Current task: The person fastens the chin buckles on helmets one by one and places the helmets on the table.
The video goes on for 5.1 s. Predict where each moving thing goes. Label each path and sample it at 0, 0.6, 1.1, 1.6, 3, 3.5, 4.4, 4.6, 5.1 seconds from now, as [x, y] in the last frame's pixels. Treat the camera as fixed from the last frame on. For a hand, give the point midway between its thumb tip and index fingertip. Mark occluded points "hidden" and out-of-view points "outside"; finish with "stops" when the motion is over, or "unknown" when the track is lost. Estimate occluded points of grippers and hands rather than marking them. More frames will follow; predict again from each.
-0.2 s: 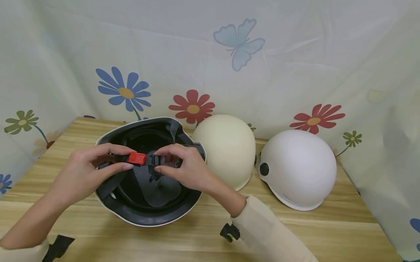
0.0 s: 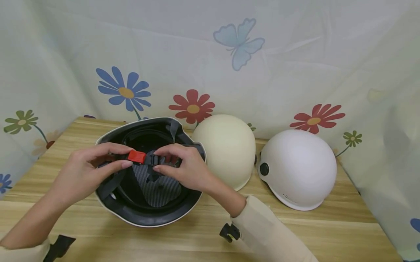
white helmet with red chin buckle: [150, 172] [150, 174] [150, 175] [150, 173] [131, 153] [127, 150] [132, 150] [135, 153] [142, 153]
left hand: [129, 157] [128, 157] [133, 159] [133, 160] [131, 174] [141, 182] [141, 173] [136, 163] [113, 143]
right hand: [154, 162] [152, 164] [147, 166] [154, 163] [167, 164] [165, 165] [176, 158] [180, 152] [187, 152]

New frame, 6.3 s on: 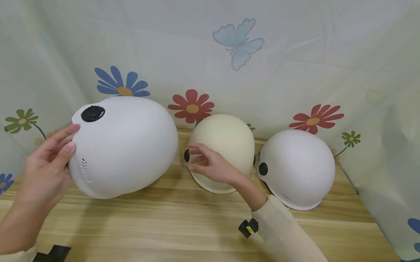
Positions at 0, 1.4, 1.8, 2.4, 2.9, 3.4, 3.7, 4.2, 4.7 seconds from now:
white helmet with red chin buckle: [123, 147] [112, 148] [114, 147] [143, 158] [144, 158] [142, 153] [142, 149] stops
left hand: [79, 135] [70, 145] [73, 152] [103, 160] [107, 161] [108, 159] [108, 155] stops
right hand: [185, 156] [185, 158] [185, 159] [183, 155] [177, 155] [174, 155] [172, 154] [174, 155] [192, 162]

